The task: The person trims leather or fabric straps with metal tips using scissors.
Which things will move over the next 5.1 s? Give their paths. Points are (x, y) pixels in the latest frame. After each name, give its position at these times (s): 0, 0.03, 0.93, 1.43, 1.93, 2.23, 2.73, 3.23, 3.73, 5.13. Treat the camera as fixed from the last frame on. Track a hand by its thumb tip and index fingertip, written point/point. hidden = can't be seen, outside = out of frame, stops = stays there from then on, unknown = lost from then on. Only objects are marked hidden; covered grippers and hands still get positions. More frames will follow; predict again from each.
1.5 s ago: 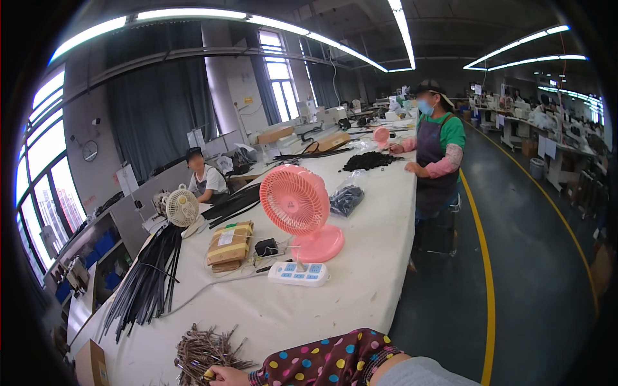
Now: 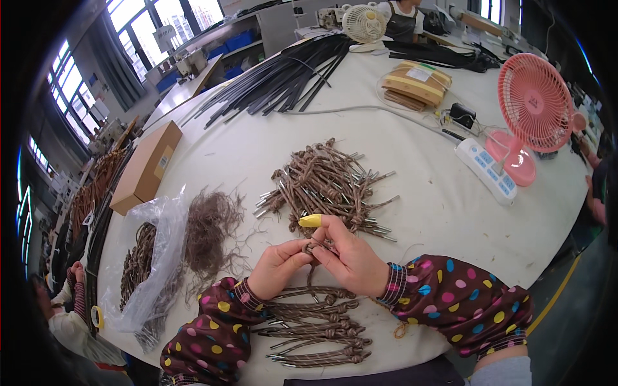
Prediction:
small metal thread snips: hidden hidden (342, 241) (341, 236) (331, 248) (326, 250) (326, 252) (328, 253) (341, 236) (343, 236)
brown knotted cord with metal tips: (311, 261) (311, 261) (315, 246) (315, 251) (316, 251) (317, 254) (320, 255) (300, 250) (315, 243) (311, 246)
left hand: (308, 257)/(318, 245) (308, 257)/(318, 245) (311, 253)/(311, 242) (308, 252)/(309, 248) (308, 253)/(307, 248) (311, 255)/(310, 251) (313, 258)/(311, 256) (304, 248)/(300, 241) (307, 252)/(312, 238) (306, 252)/(302, 246)
right hand: (313, 250)/(312, 224) (313, 249)/(312, 224) (320, 250)/(327, 236) (322, 250)/(327, 237) (327, 257)/(337, 241) (330, 256)/(341, 248) (338, 255)/(342, 250) (323, 262)/(327, 237) (321, 245)/(327, 246) (324, 243)/(336, 234)

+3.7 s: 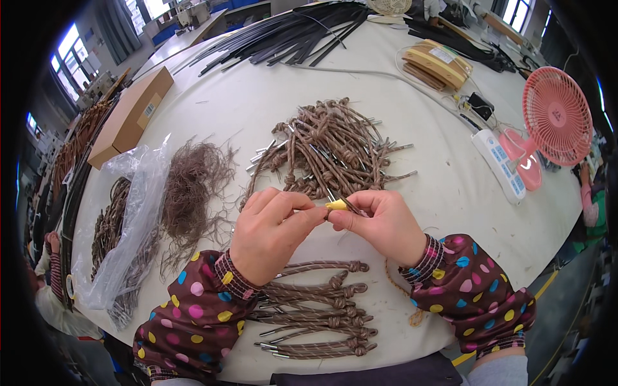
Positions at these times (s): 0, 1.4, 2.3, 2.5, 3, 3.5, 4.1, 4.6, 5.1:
small metal thread snips: (353, 207) (356, 208) (332, 221) (330, 222) (348, 217) (357, 208) (341, 251) (361, 221) (360, 211)
brown knotted cord with metal tips: (323, 213) (318, 216) (323, 220) (323, 222) (321, 221) (296, 213) (297, 267) (315, 265) (315, 265)
brown knotted cord with metal tips: (292, 156) (292, 156) (292, 156) (292, 156) (292, 156) (292, 156) (292, 156) (310, 222) (328, 207)
left hand: (311, 223)/(323, 206) (309, 223)/(306, 216) (312, 225)/(311, 219) (314, 226)/(313, 221) (308, 224)/(311, 217) (275, 201)/(273, 191) (291, 193)/(283, 171) (307, 226)/(307, 220) (312, 223)/(308, 195)
right hand: (330, 217)/(334, 218) (334, 215)/(346, 204) (350, 225)/(352, 224) (346, 229)/(351, 226) (342, 226)/(354, 213) (336, 220)/(341, 207) (327, 270)/(329, 253) (352, 220)/(347, 188) (348, 220)/(351, 209)

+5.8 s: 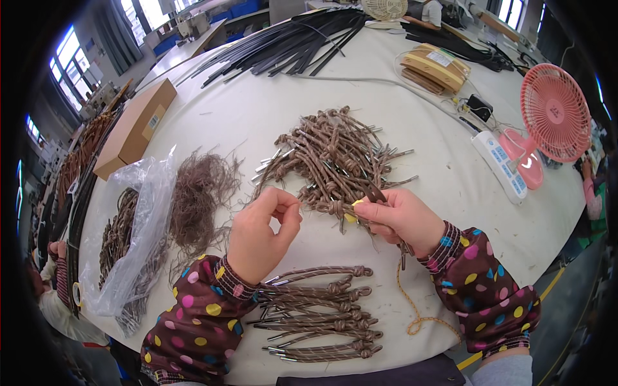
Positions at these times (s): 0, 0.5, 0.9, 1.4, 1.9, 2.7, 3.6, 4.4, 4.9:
small metal thread snips: (375, 197) (362, 205) (365, 205) (364, 218) (365, 217) (357, 210) (325, 215) (359, 206) (346, 213)
brown knotted cord with metal tips: (365, 212) (354, 227) (356, 227) (347, 218) (340, 221) (345, 233) (346, 233) (362, 227) (347, 235)
left hand: (298, 214)/(296, 208) (326, 232)/(327, 212) (311, 225)/(312, 220) (300, 226)/(301, 200) (305, 222)/(312, 213) (304, 216)/(303, 208) (308, 221)/(310, 214) (296, 214)/(292, 203) (311, 215)/(304, 190)
right hand: (354, 206)/(365, 223) (345, 214)/(358, 231) (347, 215)/(354, 231) (355, 222)/(354, 213) (346, 224)/(347, 218) (338, 220)/(354, 197) (329, 222)/(347, 205) (340, 215)/(340, 197) (326, 220)/(328, 216)

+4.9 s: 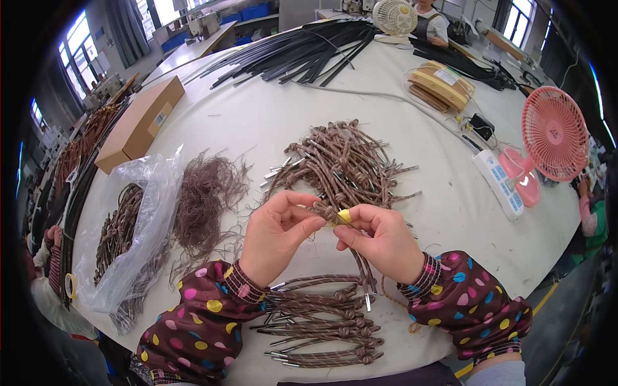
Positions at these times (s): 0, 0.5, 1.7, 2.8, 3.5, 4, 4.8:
small metal thread snips: (353, 225) (363, 220) (355, 217) (334, 226) (345, 223) (351, 233) (360, 233)
brown knotted cord with metal tips: (353, 246) (363, 244) (349, 241) (353, 250) (327, 221) (330, 235) (330, 237)
left hand: (319, 225)/(313, 200) (294, 219)/(299, 185) (311, 221)/(314, 215) (310, 230)/(320, 223) (311, 211)/(317, 203) (322, 242)/(325, 223) (318, 238)/(320, 234)
right hand: (334, 231)/(335, 226) (344, 224)/(343, 228) (342, 227)/(361, 208) (341, 229)/(353, 217) (321, 231)/(334, 196) (337, 243)/(341, 225) (339, 243)/(347, 235)

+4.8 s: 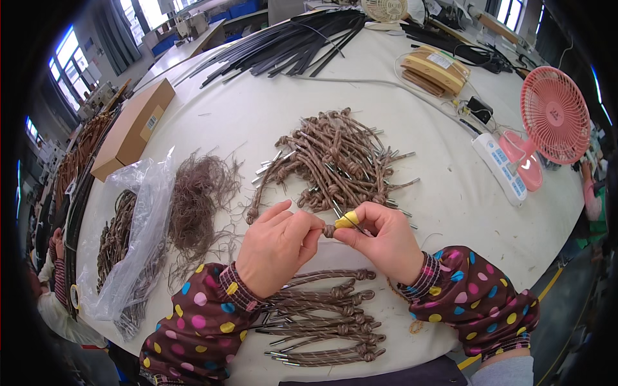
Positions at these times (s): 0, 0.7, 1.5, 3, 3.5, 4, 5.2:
small metal thread snips: (355, 225) (338, 228) (340, 235) (355, 222) (329, 222) (329, 223) (352, 217)
brown knotted cord with metal tips: (324, 231) (324, 232) (305, 230) (319, 220) (318, 219) (320, 223) (315, 230)
left hand: (312, 232)/(313, 228) (311, 232)/(312, 226) (310, 225)/(305, 216) (310, 228)/(307, 220) (308, 226)/(309, 220) (313, 229)/(312, 223) (304, 218)/(299, 214)
right hand: (334, 236)/(343, 228) (338, 237)/(353, 223) (333, 253)/(334, 217) (337, 228)/(346, 216) (334, 231)/(349, 221) (346, 226)/(349, 227) (335, 238)/(338, 217)

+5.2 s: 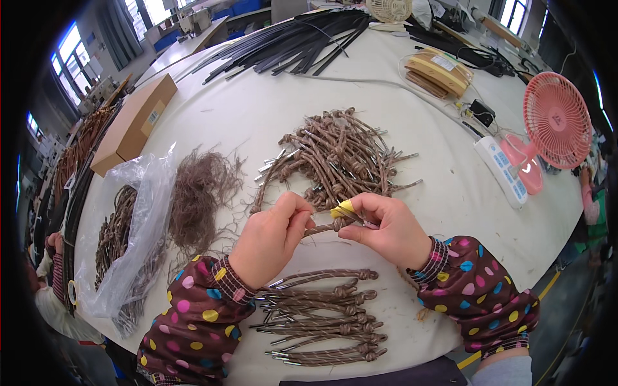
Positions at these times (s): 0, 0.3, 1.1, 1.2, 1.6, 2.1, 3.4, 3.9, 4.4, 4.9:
small metal thread snips: (355, 216) (355, 216) (360, 207) (360, 208) (355, 210) (346, 225) (339, 229) (357, 239) (357, 300) (361, 232)
brown knotted cord with metal tips: (319, 229) (326, 224) (314, 226) (313, 225) (311, 224) (321, 229) (326, 232) (336, 236) (313, 305) (327, 302)
brown knotted cord with metal tips: (267, 179) (267, 179) (267, 179) (267, 179) (267, 179) (267, 179) (267, 179) (267, 179) (263, 182) (333, 209)
left hand: (307, 217)/(303, 212) (321, 229)/(320, 227) (336, 230)/(336, 196) (334, 230)/(334, 194) (329, 230)/(335, 202) (323, 238)/(332, 213) (320, 243)/(334, 217) (331, 247)/(336, 221) (268, 214)/(264, 187) (290, 219)/(304, 182)
right hand: (339, 237)/(342, 216) (337, 233)/(337, 212) (341, 221)/(333, 218) (340, 221)/(333, 216) (338, 218)/(336, 213) (350, 235)/(363, 219) (359, 232)/(362, 232) (348, 246)/(348, 221) (353, 318)/(351, 293) (370, 219)/(361, 192)

